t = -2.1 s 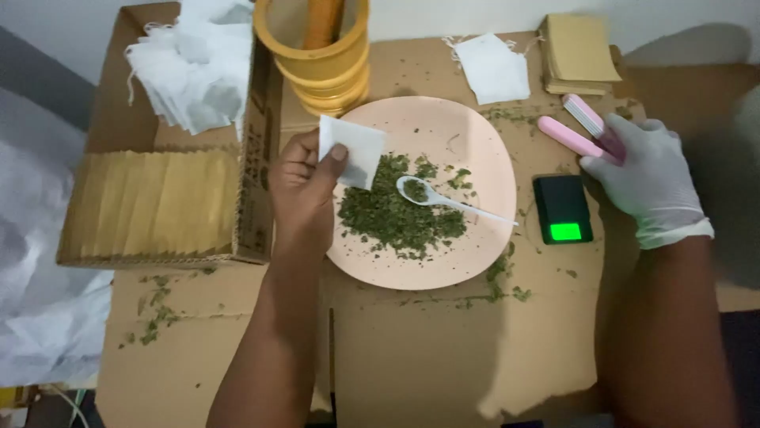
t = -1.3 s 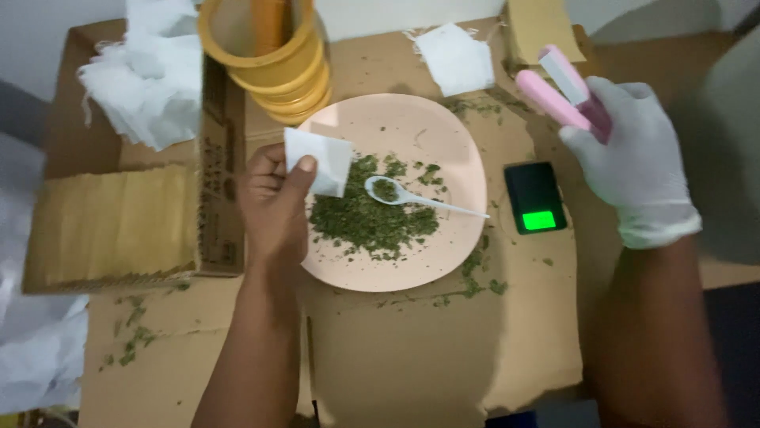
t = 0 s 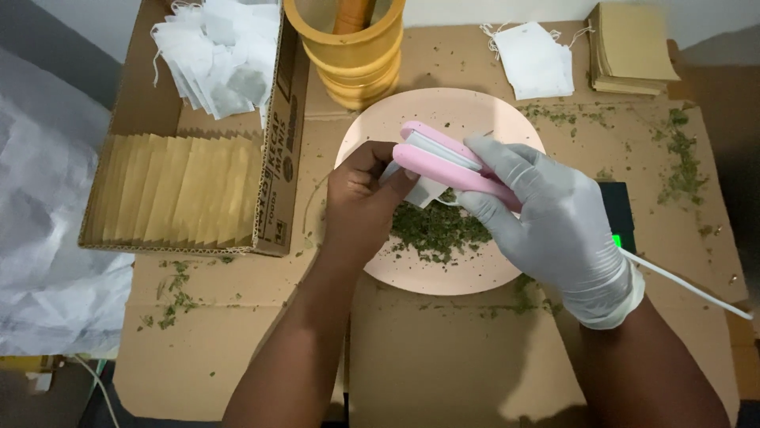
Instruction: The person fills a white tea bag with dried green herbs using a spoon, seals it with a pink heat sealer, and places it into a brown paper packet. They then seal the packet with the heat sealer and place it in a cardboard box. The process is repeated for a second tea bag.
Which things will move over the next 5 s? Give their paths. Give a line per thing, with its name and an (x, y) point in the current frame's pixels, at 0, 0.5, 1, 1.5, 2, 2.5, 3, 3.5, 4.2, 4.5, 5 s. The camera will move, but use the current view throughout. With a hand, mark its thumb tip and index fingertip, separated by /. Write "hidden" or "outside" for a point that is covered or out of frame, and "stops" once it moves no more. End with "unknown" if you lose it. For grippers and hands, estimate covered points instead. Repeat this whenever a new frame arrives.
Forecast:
pink heat sealer: (469, 172) (471, 172) (470, 168) (490, 144) (493, 144) (493, 145) (495, 143) (494, 144) (490, 149) (481, 150) (480, 151)
filled white tea bag: (423, 184) (425, 187) (431, 187) (447, 151) (449, 155) (451, 156) (453, 151) (451, 154) (449, 158) (442, 158) (442, 159)
left hand: (415, 167)/(413, 155) (418, 172)/(415, 153) (420, 173)/(416, 154) (389, 157)/(393, 145) (384, 156)/(389, 145) (375, 154)/(380, 149) (380, 153)/(384, 146) (382, 155)/(388, 147) (386, 158)/(391, 147) (389, 158)/(392, 149) (383, 153)/(388, 142)
right hand: (465, 192)/(474, 141) (468, 192)/(475, 146) (472, 185)/(479, 146) (496, 166)/(508, 124) (498, 168)/(506, 123) (498, 164)/(498, 123) (500, 164)/(507, 124) (499, 165)/(502, 125) (496, 167)/(500, 128) (489, 170)/(495, 130) (487, 173)/(494, 131)

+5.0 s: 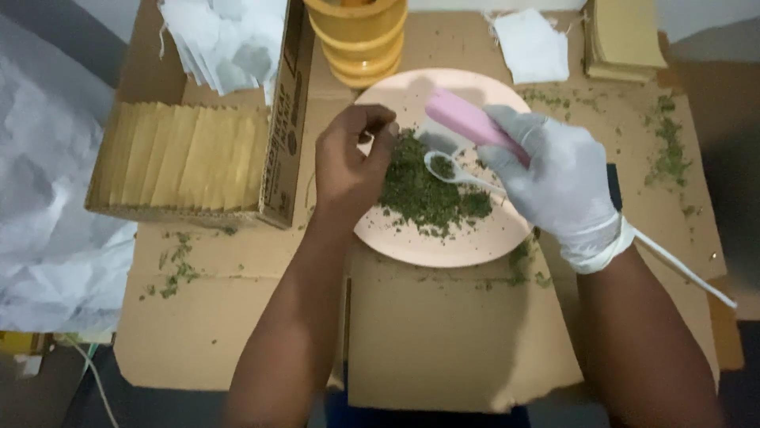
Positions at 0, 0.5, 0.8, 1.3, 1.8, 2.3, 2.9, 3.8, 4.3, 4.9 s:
filled white tea bag: (443, 134) (441, 139) (439, 140) (441, 137) (436, 140) (433, 143) (436, 151) stops
left hand: (388, 125)/(392, 116) (388, 127)/(391, 116) (389, 128)/(392, 119) (396, 131)/(398, 120) (402, 133)/(405, 121) (415, 142)/(424, 119) (417, 142)/(422, 128) stops
right hand: (486, 148)/(494, 107) (488, 152)/(494, 111) (484, 150)/(497, 110) (487, 150)/(496, 109) (481, 153)/(491, 113) (477, 150)/(484, 118) (479, 153)/(485, 117) stops

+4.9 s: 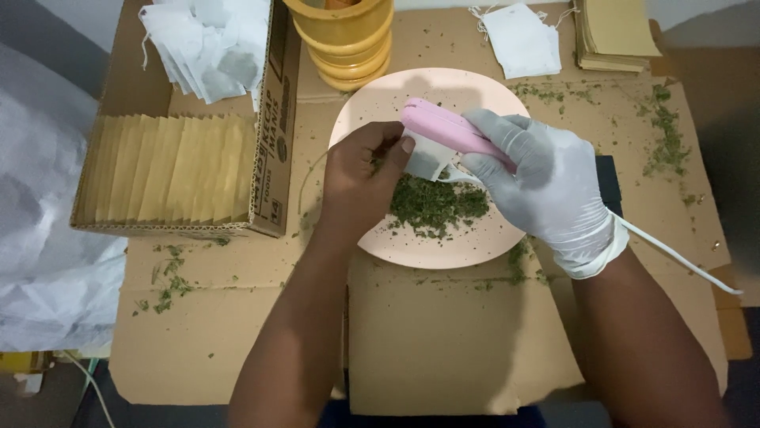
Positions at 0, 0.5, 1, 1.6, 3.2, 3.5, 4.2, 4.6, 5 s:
pink heat sealer: (463, 136) (463, 136) (464, 136) (607, 66) (650, 124) stops
filled white tea bag: (427, 157) (427, 157) (429, 157) (424, 139) (392, 257) stops
left hand: (406, 142)/(409, 133) (407, 142)/(408, 135) (407, 142)/(409, 134) (397, 137)/(398, 132) (367, 245)/(363, 230) (354, 208)/(353, 189) (394, 123)/(397, 110) (387, 132)/(395, 118) (380, 139)/(390, 125)
right hand: (471, 157)/(476, 113) (469, 157)/(476, 113) (468, 156)/(475, 113) (600, 90)/(599, 41) (410, 236)/(398, 196) (551, 95)/(551, 77) (626, 62)/(605, 53) (655, 46)/(626, 39) (647, 58)/(636, 50)

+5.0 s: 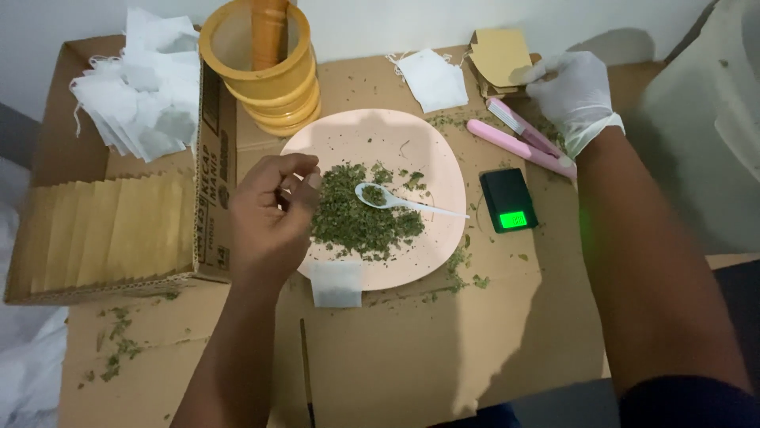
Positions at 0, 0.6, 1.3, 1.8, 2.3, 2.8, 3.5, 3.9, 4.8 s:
brown paper packet: (503, 57) (368, 139) (344, 153) (352, 159) (352, 163) (353, 165) (343, 170) stops
left hand: (310, 177)/(318, 164) (342, 174)/(320, 125) (343, 159)/(334, 128) (357, 162)/(353, 143) (348, 167)/(339, 149) (349, 171)/(340, 153) (343, 164)/(330, 145) stops
right hand: (534, 85)/(525, 80) (418, 120)/(412, 99) (378, 157)/(380, 117) (371, 166)/(376, 126) (372, 168)/(373, 131) (377, 167)/(373, 137) (370, 168)/(365, 142) (370, 167)/(361, 144) (372, 166)/(361, 147)

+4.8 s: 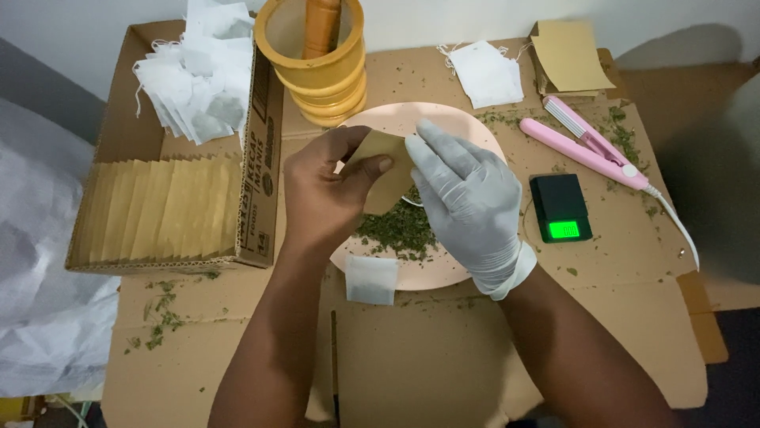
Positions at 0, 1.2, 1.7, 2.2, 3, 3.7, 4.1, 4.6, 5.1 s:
brown paper packet: (385, 169) (405, 169) (399, 167) (398, 161) (399, 172) (395, 172) (408, 186) (389, 167) (392, 162)
left hand: (385, 155)/(377, 135) (405, 168)/(410, 156) (405, 165)/(410, 153) (396, 163)/(400, 152) (368, 165)/(385, 158) (308, 165)/(351, 129) (391, 225)/(422, 123) (367, 206)/(398, 121) (366, 202)/(401, 122)
right hand: (417, 163)/(408, 143) (414, 160)/(424, 162) (409, 165)/(416, 162) (408, 172)/(416, 161) (406, 181)/(405, 164) (420, 177)/(427, 174) (451, 178)/(422, 116) (412, 166)/(401, 174) (415, 177)/(412, 179)

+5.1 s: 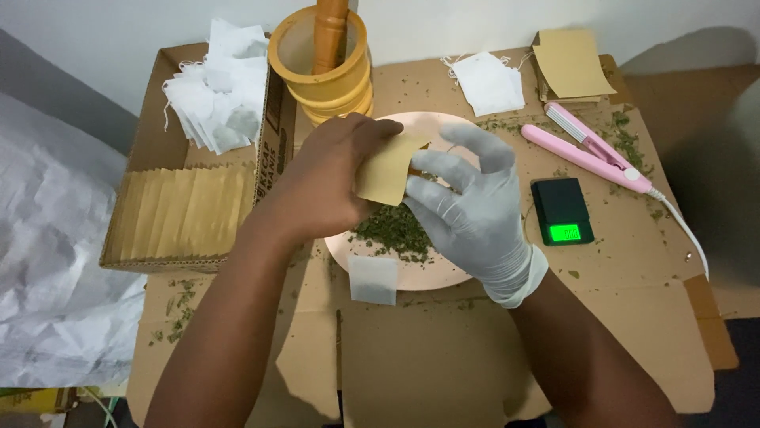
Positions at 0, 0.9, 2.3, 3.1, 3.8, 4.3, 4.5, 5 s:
filled white tea bag: (373, 279) (373, 279) (373, 279) (366, 280) (427, 169) (415, 171) stops
brown paper packet: (389, 168) (401, 181) (353, 162) (334, 184) (355, 181) (365, 181) (365, 181) (371, 182)
left hand: (367, 205)/(399, 131) (373, 209)/(407, 143) (373, 191)/(374, 136) (357, 202)/(336, 144) (371, 202)/(346, 141) (372, 200)/(347, 142) (374, 195)/(346, 143) (378, 201)/(352, 142)
right hand: (410, 181)/(406, 182) (422, 193)/(436, 202) (451, 171)/(436, 154) (374, 266)/(365, 253) (454, 162)/(460, 146) (439, 161)/(444, 149) stops

